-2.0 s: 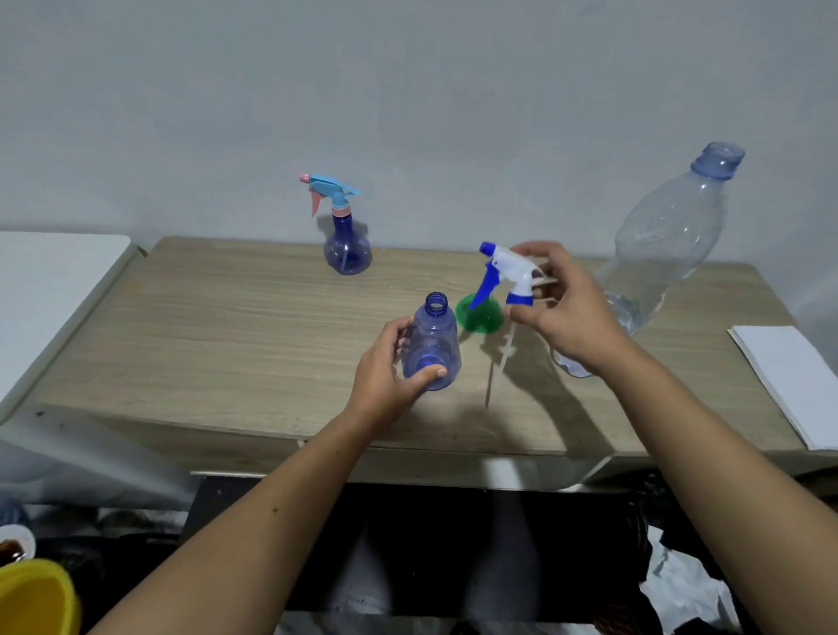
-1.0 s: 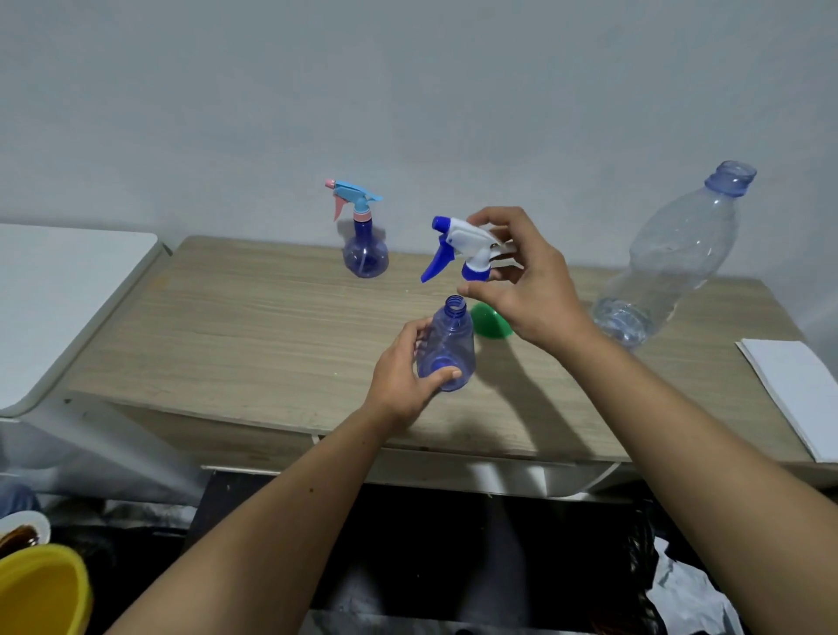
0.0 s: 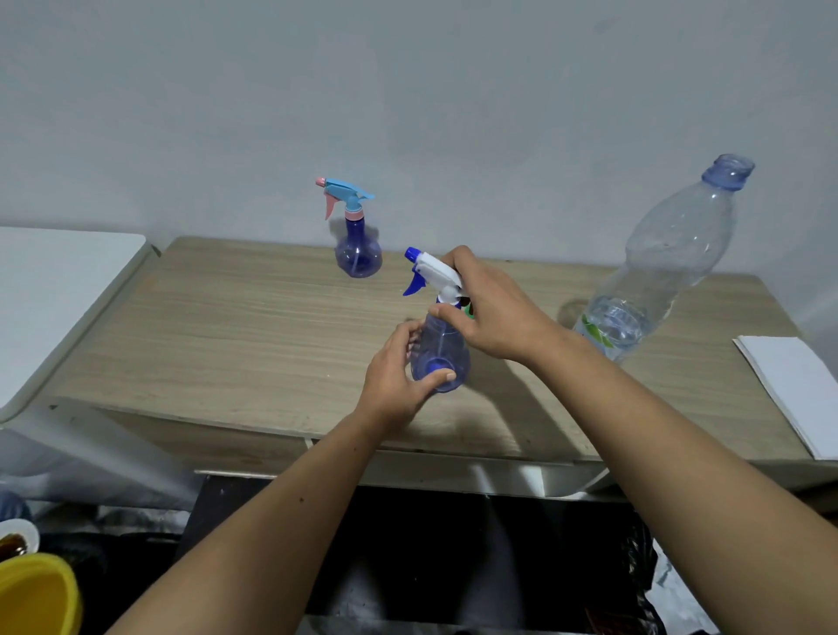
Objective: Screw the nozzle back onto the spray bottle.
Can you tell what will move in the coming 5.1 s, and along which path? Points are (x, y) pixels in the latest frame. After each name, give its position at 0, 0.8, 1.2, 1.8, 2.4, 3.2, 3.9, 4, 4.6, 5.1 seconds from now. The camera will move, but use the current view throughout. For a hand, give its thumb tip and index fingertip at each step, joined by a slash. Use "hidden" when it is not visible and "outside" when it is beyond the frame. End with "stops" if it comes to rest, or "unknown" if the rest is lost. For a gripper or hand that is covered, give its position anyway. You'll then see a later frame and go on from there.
white and blue spray nozzle: (437, 275) (444, 279) (454, 275) (458, 280) (454, 276) (458, 279) (460, 277) (462, 277) (472, 272) (440, 319)
tall translucent blue spray bottle: (440, 351) (442, 352) (443, 353) (444, 354) (443, 353) (445, 352) (445, 351) (447, 351) (447, 358) (499, 422)
left hand: (452, 371)/(431, 325) (451, 373)/(429, 326) (453, 374)/(428, 327) (452, 376)/(428, 329) (452, 375)/(428, 331) (454, 375)/(428, 330) (455, 377)/(426, 336) (459, 377)/(427, 337) (361, 365)/(326, 322) (359, 365)/(326, 322)
right hand: (436, 308)/(447, 283) (446, 322)/(439, 294) (444, 322)/(450, 295) (438, 323)/(462, 300) (448, 315)/(452, 295) (448, 321)/(457, 303) (448, 314)/(455, 299) (442, 313)/(465, 294) (451, 298)/(450, 262) (417, 334)/(409, 312)

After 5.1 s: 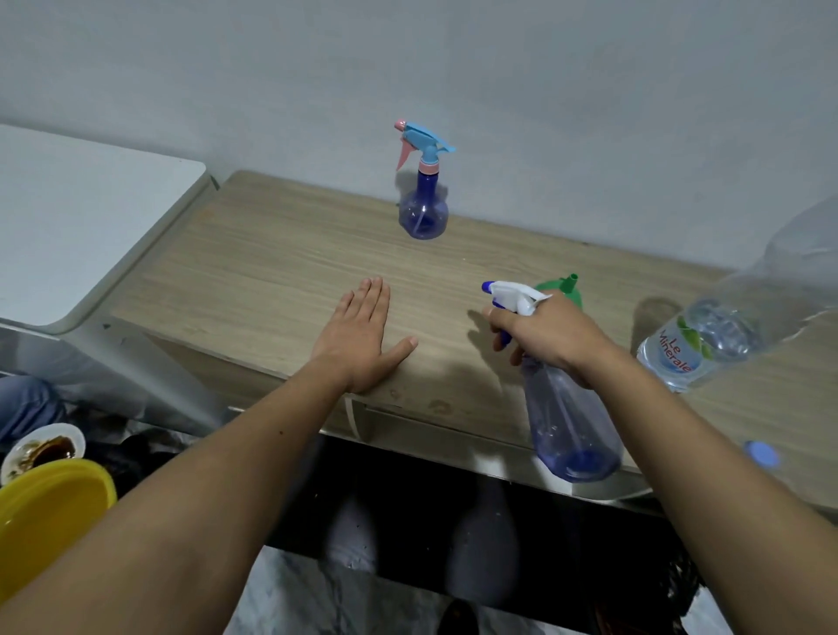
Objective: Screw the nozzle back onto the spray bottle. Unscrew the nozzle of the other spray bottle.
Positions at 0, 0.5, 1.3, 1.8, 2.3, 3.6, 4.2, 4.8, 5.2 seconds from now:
white and blue spray nozzle: (516, 297) (515, 306) (544, 262) (533, 198) (528, 144) (519, 131) stops
tall translucent blue spray bottle: (567, 422) (567, 425) (539, 382) (492, 288) (499, 228) (503, 212) (509, 204) stops
left hand: (413, 333)/(382, 281) (412, 334)/(383, 282) (414, 335)/(382, 285) (497, 326)/(474, 268) (516, 258)/(485, 221) (515, 241)/(469, 201) (434, 232)/(395, 206) (441, 228)/(410, 196) (437, 235)/(403, 198)
right hand: (488, 310)/(481, 285) (488, 314)/(497, 328) (517, 292)/(513, 266) (507, 232)/(517, 205) (510, 174)/(529, 155) (506, 168)/(523, 144) (444, 177)/(462, 156) (417, 176)/(432, 159) (423, 175)/(436, 159)

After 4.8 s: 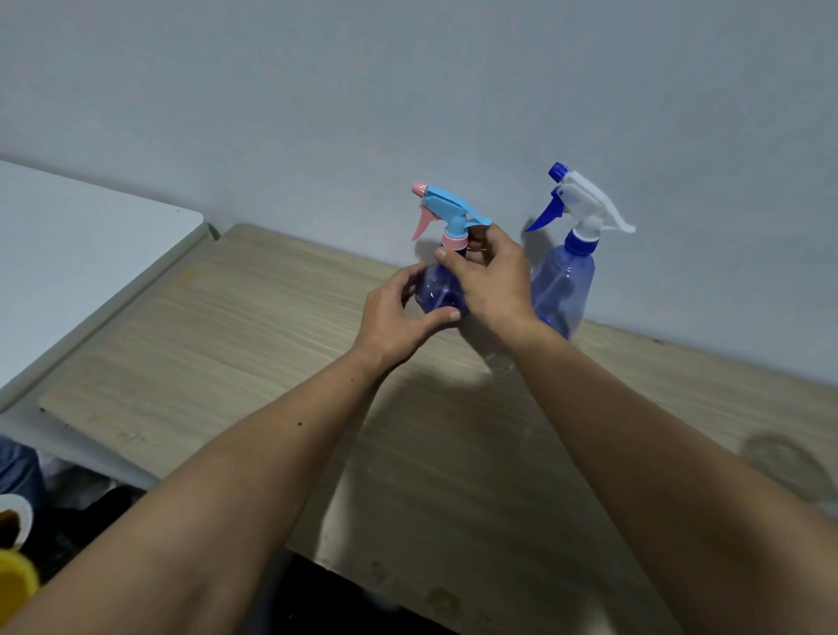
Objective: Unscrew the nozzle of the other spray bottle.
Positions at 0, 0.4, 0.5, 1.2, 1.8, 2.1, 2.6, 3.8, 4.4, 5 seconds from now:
round purple spray bottle: (441, 289) (444, 300) (451, 322) (554, 555) (557, 554) (557, 560) (552, 539) (554, 539) (556, 538) (561, 538)
pink and light blue spray nozzle: (450, 211) (453, 205) (461, 223) (608, 494) (616, 513) (621, 528) (638, 534) (642, 529) (658, 520) outside
left hand: (466, 315)/(430, 268) (460, 331)/(420, 275) (469, 354)/(427, 294) (580, 626)/(534, 498) (576, 606)/(542, 496) (574, 610)/(542, 496) (581, 620)/(536, 487) (577, 617)/(535, 487) (573, 612)/(536, 492) (577, 623)/(539, 489)
right hand: (439, 250)/(461, 228) (444, 255)/(464, 234) (450, 277)/(473, 253) (575, 541)/(599, 500) (595, 522)/(599, 492) (577, 520)/(626, 509) (589, 531)/(618, 505) (591, 524)/(622, 497) (607, 507)/(655, 506) outside

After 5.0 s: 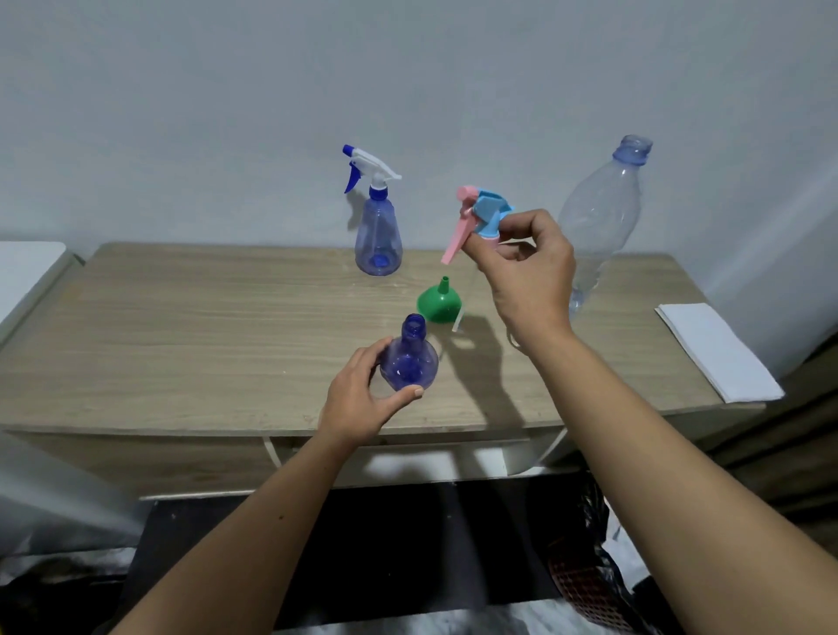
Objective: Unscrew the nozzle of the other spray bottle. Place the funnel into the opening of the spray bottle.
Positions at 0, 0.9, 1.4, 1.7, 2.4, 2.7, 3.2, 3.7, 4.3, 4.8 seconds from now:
pink and light blue spray nozzle: (486, 211) (460, 346) stops
green funnel: (440, 302) (440, 302) (440, 302) (440, 293) (443, 278) (449, 275) (456, 276) (444, 272) (423, 282) (411, 292)
right hand: (462, 230)/(496, 232) (453, 350)/(476, 358) (453, 337)/(478, 330) (430, 305)/(458, 287) (432, 304)/(456, 267) (432, 307)/(461, 258) (444, 306)/(464, 268) (448, 291)/(443, 288) (431, 307)/(431, 297) (416, 317)/(419, 308)

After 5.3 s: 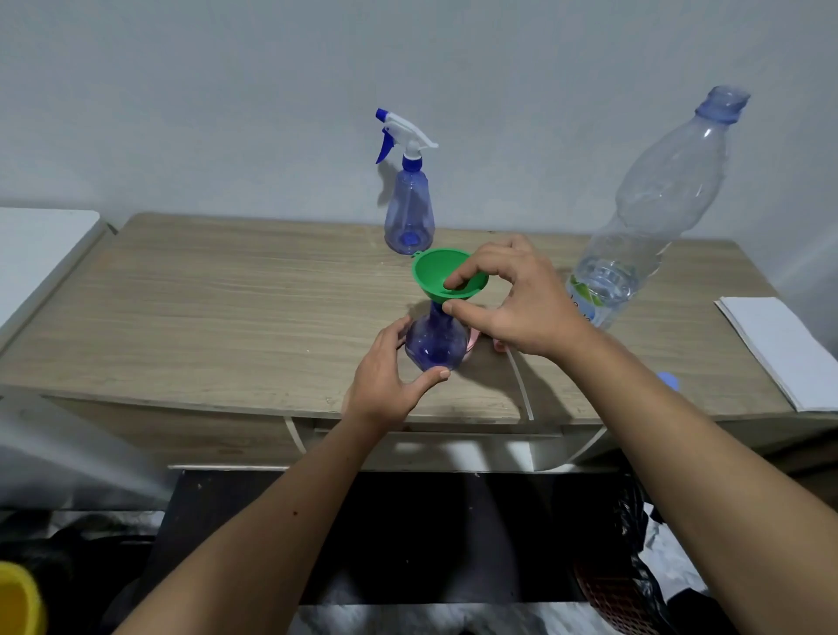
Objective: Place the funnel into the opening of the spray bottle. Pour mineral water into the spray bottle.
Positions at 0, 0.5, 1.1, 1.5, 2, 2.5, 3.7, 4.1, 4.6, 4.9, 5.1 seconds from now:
large clear mineral water bottle: (651, 212) (651, 212) (651, 212) (645, 233) (593, 229) (589, 258) (606, 256) (608, 256) (611, 255) stops
right hand: (449, 305)/(452, 286) (529, 243)/(546, 223) (595, 253)/(696, 234) (591, 228)/(645, 216) (564, 273)/(593, 225) (558, 283)/(573, 229) (605, 271)/(581, 228) (608, 271)/(584, 225) (614, 269)/(589, 225) (619, 267)/(595, 221) (611, 269)/(592, 222)

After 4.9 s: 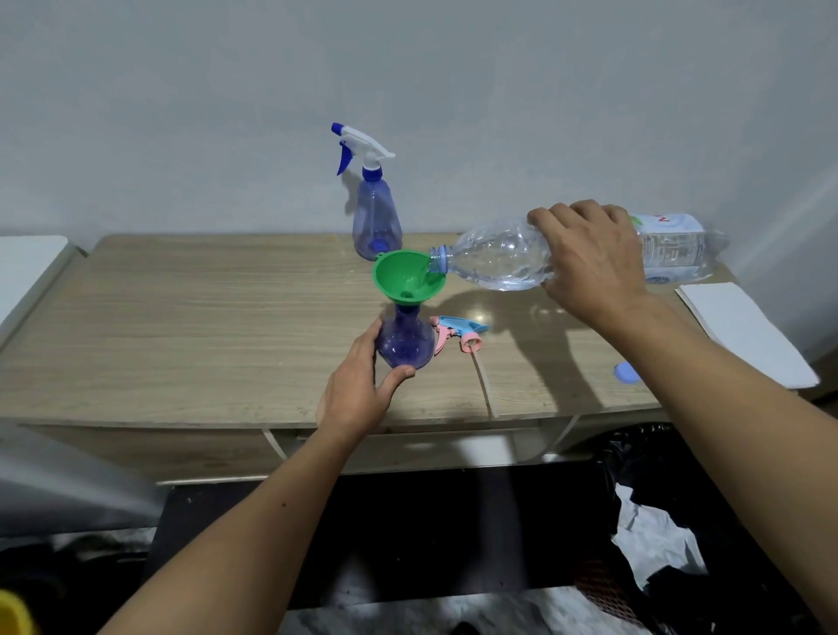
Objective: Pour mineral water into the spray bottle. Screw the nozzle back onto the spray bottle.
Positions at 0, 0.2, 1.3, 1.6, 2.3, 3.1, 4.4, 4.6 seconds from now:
green funnel: (409, 276) (409, 276) (409, 276) (409, 276) (409, 276) (406, 276) (447, 290) (447, 290)
large clear mineral water bottle: (567, 253) (566, 255) (576, 218) (586, 212) (581, 211) stops
right hand: (571, 266)/(545, 223) (563, 268)/(542, 224) (538, 229)/(575, 203) (541, 217)/(585, 198) (536, 230)/(596, 207) (427, 300)/(424, 293) (472, 295)/(478, 294) (470, 300)/(476, 298)

